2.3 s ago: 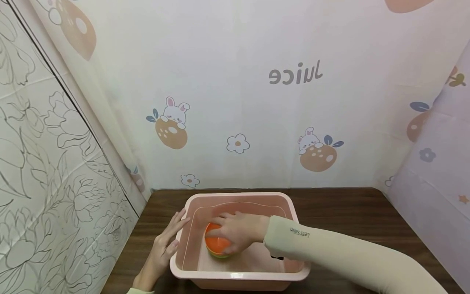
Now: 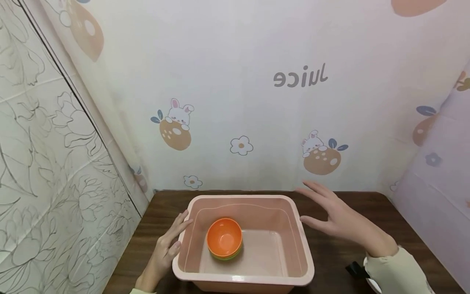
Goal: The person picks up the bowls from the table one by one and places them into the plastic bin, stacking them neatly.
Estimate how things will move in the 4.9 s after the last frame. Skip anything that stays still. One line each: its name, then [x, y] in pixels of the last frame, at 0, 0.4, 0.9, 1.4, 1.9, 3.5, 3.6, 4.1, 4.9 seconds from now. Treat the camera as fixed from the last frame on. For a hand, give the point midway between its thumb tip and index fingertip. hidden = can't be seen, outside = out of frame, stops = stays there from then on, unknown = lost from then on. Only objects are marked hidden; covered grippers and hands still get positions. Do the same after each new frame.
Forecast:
white bowl: [377, 284] [377, 284] [377, 284] [377, 284] [377, 284] hidden [387, 269] [376, 262] [371, 263]
right hand: [305, 205] [317, 214] [331, 228] [343, 243] [353, 247] unknown

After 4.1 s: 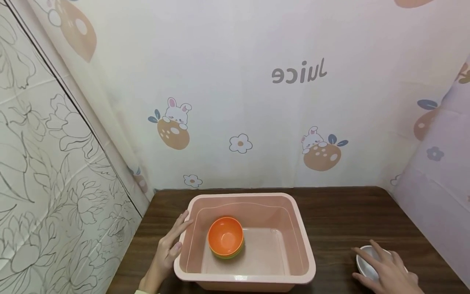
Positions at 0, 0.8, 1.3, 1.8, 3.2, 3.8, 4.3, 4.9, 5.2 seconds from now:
white bowl: [378, 265] [376, 265] [376, 265] [374, 265] [364, 254] [358, 244] [350, 231] [338, 211] [333, 205]
right hand: [362, 261] [361, 263] [360, 262] [359, 263] [352, 256] [348, 247] [341, 234] [329, 215] [323, 209]

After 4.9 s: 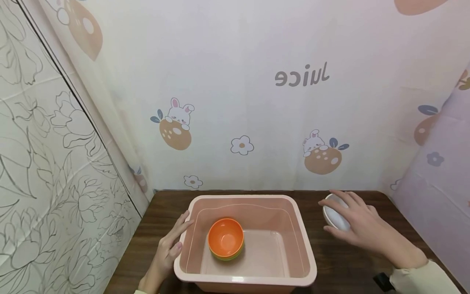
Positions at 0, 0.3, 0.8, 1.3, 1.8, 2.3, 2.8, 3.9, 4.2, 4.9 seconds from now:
white bowl: [340, 212] [336, 206] [330, 201] [323, 195] [312, 191] [298, 190] [284, 190] [259, 195] [253, 200] [239, 212]
right hand: [330, 218] [325, 211] [320, 209] [314, 204] [303, 201] [288, 203] [277, 205] [250, 210] [243, 216] [230, 231]

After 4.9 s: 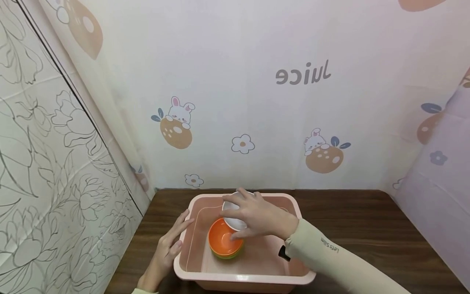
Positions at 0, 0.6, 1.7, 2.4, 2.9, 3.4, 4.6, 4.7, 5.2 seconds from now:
white bowl: [239, 212] [233, 218] [226, 227] [225, 233] stops
right hand: [230, 230] [224, 236] [219, 248] [221, 258] [222, 260] [221, 261] [215, 253] stops

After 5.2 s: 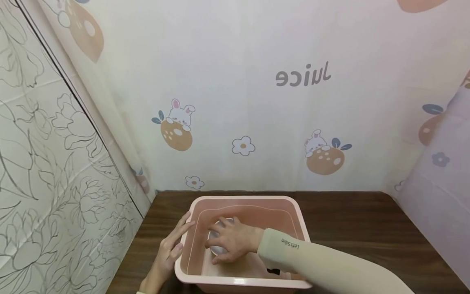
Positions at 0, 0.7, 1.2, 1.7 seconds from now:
right hand: [215, 257] [216, 256] [214, 252] [223, 235]

